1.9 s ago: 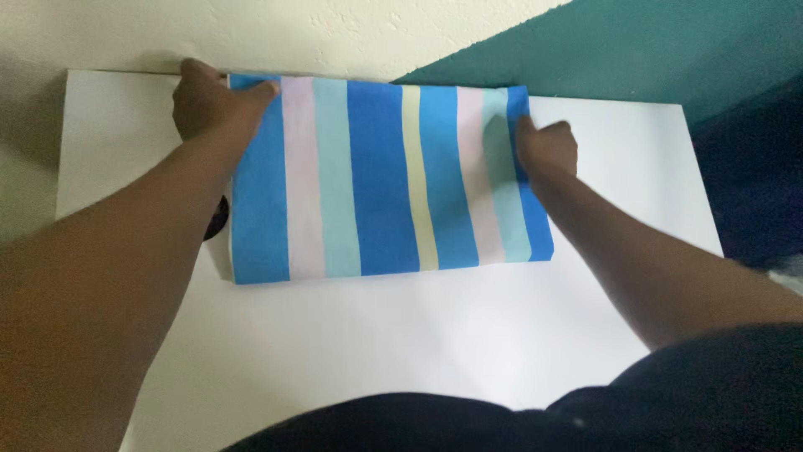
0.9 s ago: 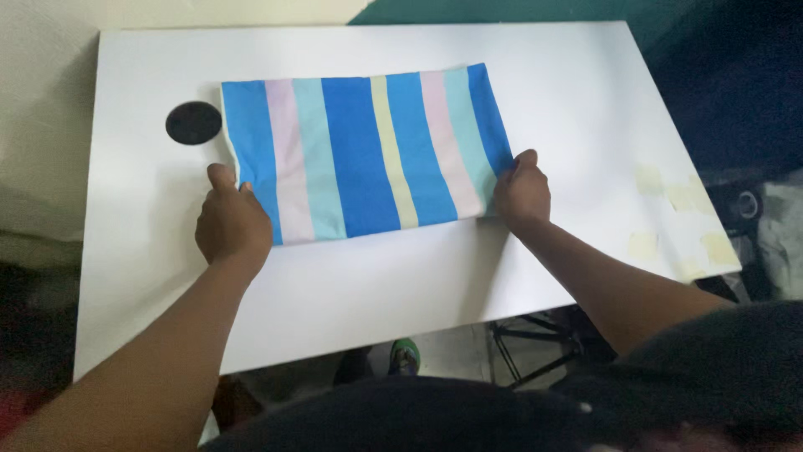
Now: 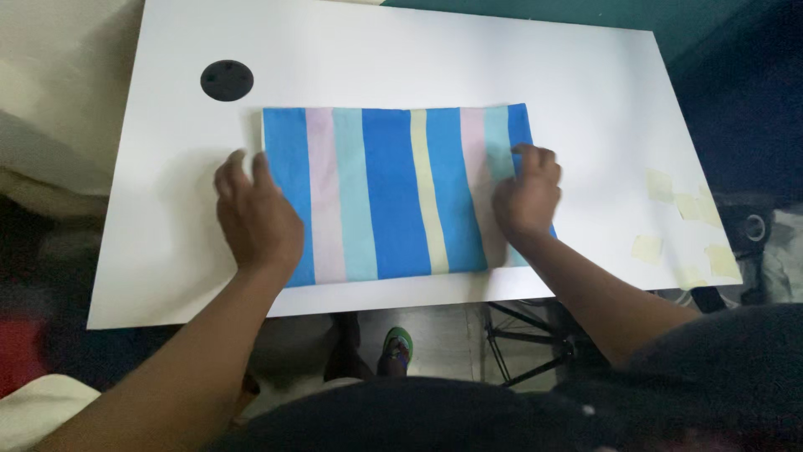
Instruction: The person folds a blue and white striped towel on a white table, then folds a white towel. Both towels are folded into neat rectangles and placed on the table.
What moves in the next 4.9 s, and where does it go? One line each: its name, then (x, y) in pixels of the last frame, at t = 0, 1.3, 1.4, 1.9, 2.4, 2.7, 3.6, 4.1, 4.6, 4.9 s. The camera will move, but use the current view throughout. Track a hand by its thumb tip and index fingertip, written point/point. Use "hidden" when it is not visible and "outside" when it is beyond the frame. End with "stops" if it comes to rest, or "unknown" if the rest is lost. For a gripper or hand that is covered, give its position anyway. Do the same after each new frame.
blue striped towel: (401, 192) (408, 192) (413, 187) (423, 174) (420, 198) (423, 202) (371, 199) (369, 191) (371, 196) (374, 200)
left hand: (282, 190)/(269, 164) (393, 205)/(369, 158) (400, 220)/(378, 174) (336, 212)/(295, 178) (464, 268)/(468, 225) (467, 251)/(467, 239) (340, 115)/(334, 113) (310, 103)/(310, 100) (294, 95)/(303, 109) (293, 102)/(298, 115)
right hand: (513, 183)/(514, 154) (413, 202)/(424, 162) (406, 221)/(414, 182) (536, 200)/(554, 174) (549, 194)/(551, 207) (551, 183)/(542, 190) (333, 216)/(336, 154) (304, 270)/(298, 181) (384, 145)/(394, 98) (391, 153)/(409, 109)

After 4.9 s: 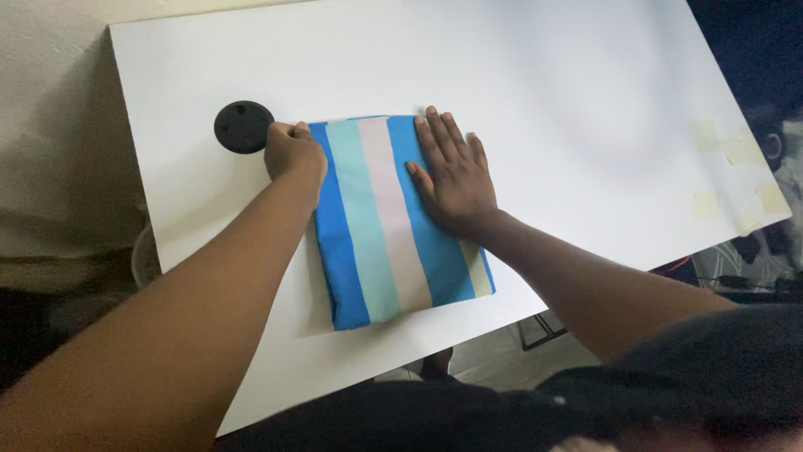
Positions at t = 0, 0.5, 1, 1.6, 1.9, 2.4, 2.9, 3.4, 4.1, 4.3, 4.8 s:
blue striped towel: (395, 216) (391, 210) (380, 192) (370, 181) (362, 197) (397, 213) (422, 222) (422, 219) (384, 193) (381, 183) (354, 193)
left hand: (300, 126)/(305, 139) (342, 170)/(323, 177) (309, 195)/(303, 207) (304, 209)/(277, 198) (300, 192)/(265, 189) (357, 151)/(366, 155) (371, 140)/(399, 129) (376, 138)/(389, 152) (326, 143)/(316, 139) (323, 174)/(314, 183) (296, 216)/(274, 186)
right hand: (410, 168)/(421, 120) (411, 165)/(425, 120) (370, 253)/(367, 201) (388, 274)/(385, 218) (393, 223)/(397, 200) (357, 250)/(367, 194) (406, 287)/(394, 219) (388, 351)/(359, 293) (386, 288)/(348, 250) (415, 271)/(365, 233) (433, 271)/(405, 227)

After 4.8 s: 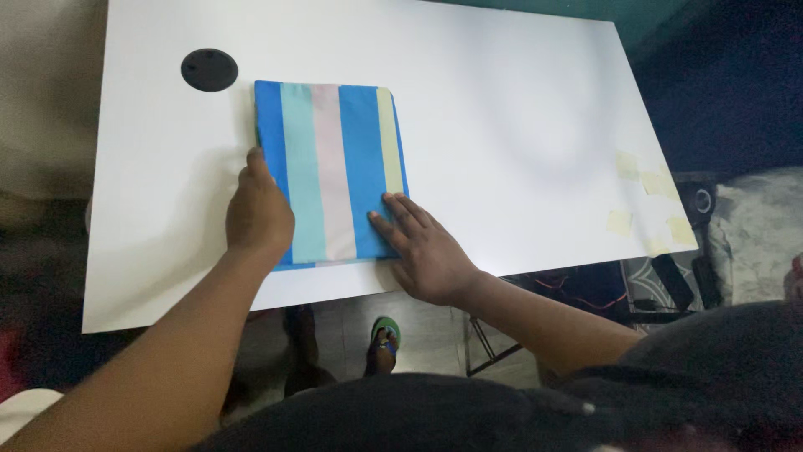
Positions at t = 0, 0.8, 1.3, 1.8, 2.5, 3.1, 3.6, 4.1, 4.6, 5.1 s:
blue striped towel: (333, 172) (359, 203) (449, 185) (552, 186) (464, 9) (429, 149) (419, 170) (405, 147) (403, 155) (405, 157)
left hand: (273, 187)/(255, 155) (319, 187)/(302, 190) (416, 148)/(416, 156) (534, 139)/(527, 152) (415, 19)/(390, 25) (403, 152)/(386, 148) (371, 138)/(356, 128) (354, 94)/(340, 98) (337, 119)/(335, 88) (407, 161)/(379, 113)
right hand: (400, 257)/(378, 211) (412, 182)/(413, 192) (520, 161)/(502, 154) (620, 163)/(594, 160) (535, 30)/(522, 42) (490, 146)/(491, 158) (479, 156)/(474, 164) (464, 111)/(474, 114) (455, 117)/(452, 98) (413, 162)/(416, 117)

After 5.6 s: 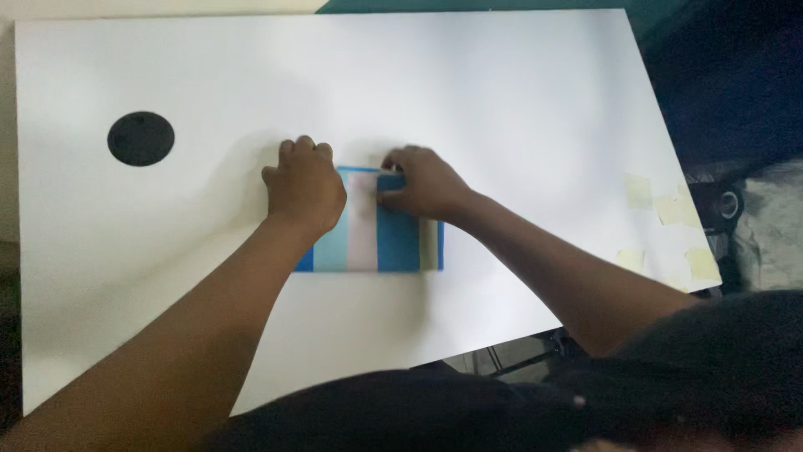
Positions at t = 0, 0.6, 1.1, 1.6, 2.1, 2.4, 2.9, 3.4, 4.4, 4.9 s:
blue striped towel: (368, 222) (542, 167) (556, 122) (545, 135) (552, 131) (576, 116) (572, 86) (592, 63) (532, 118) (532, 118)
left hand: (324, 179)/(324, 169) (468, 145)/(478, 139) (496, 181)/(504, 158) (501, 176)/(494, 180) (495, 185)/(504, 183) (500, 163)/(521, 147) (513, 187)/(531, 144) (457, 209)/(465, 182) outside/(90, 430) outside
right hand: (382, 201)/(389, 172) (554, 162)/(552, 149) (595, 150)/(604, 154) (588, 142)/(599, 146) (609, 140)/(602, 149) (564, 140)/(550, 155) (599, 99)/(584, 84) (565, 80)/(550, 86) (53, 396)/(50, 388) outside

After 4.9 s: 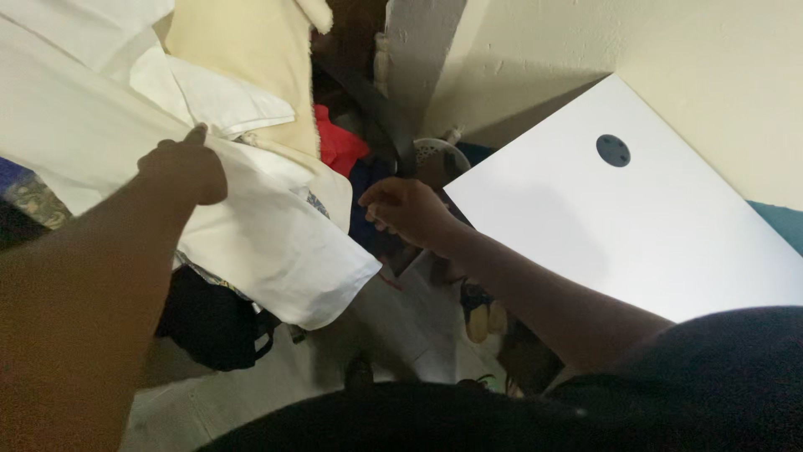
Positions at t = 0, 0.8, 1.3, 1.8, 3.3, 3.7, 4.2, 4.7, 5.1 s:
white towel: (226, 207) (494, 146) (758, 220) outside outside (773, 250) (741, 303) (798, 307) (787, 330)
left hand: (212, 172)/(206, 152) (560, 1)/outside (632, 166)/(637, 164) (706, 84)/(742, 75) (791, 184)/(788, 178) (725, 27)/(729, 35) (585, 170)/(576, 156) (693, 284)/(693, 282) (691, 255)/(696, 233)
right hand: (375, 204)/(368, 203) (501, 151)/(509, 134) outside outside (800, 230)/outside (753, 365)/(775, 367) outside (713, 325)/(727, 306) (668, 426)/(654, 424)

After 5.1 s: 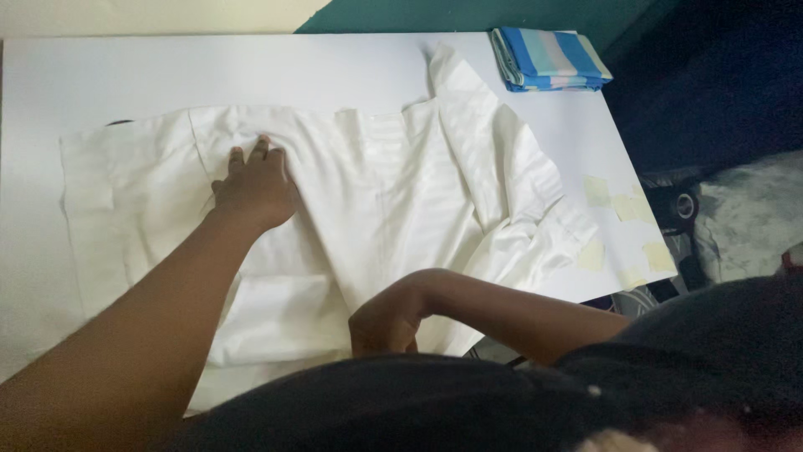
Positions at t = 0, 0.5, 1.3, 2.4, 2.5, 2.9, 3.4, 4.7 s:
white towel: (339, 232) (328, 243) (315, 238) (310, 228) (310, 226) (337, 215) (325, 220) (336, 213)
left hand: (286, 181)/(275, 148) (319, 176)/(288, 141) (190, 187)/(148, 176) (352, 231)/(347, 182) (354, 231)/(348, 185) (397, 212)/(378, 172) (358, 260)/(309, 228) (227, 294)/(238, 262)
right hand: (377, 373)/(378, 370) (479, 126)/(496, 114) (414, 128)/(414, 120) (475, 197)/(482, 176) (503, 200)/(519, 175) (539, 209)/(560, 181) (551, 205)/(548, 175) (408, 270)/(393, 243)

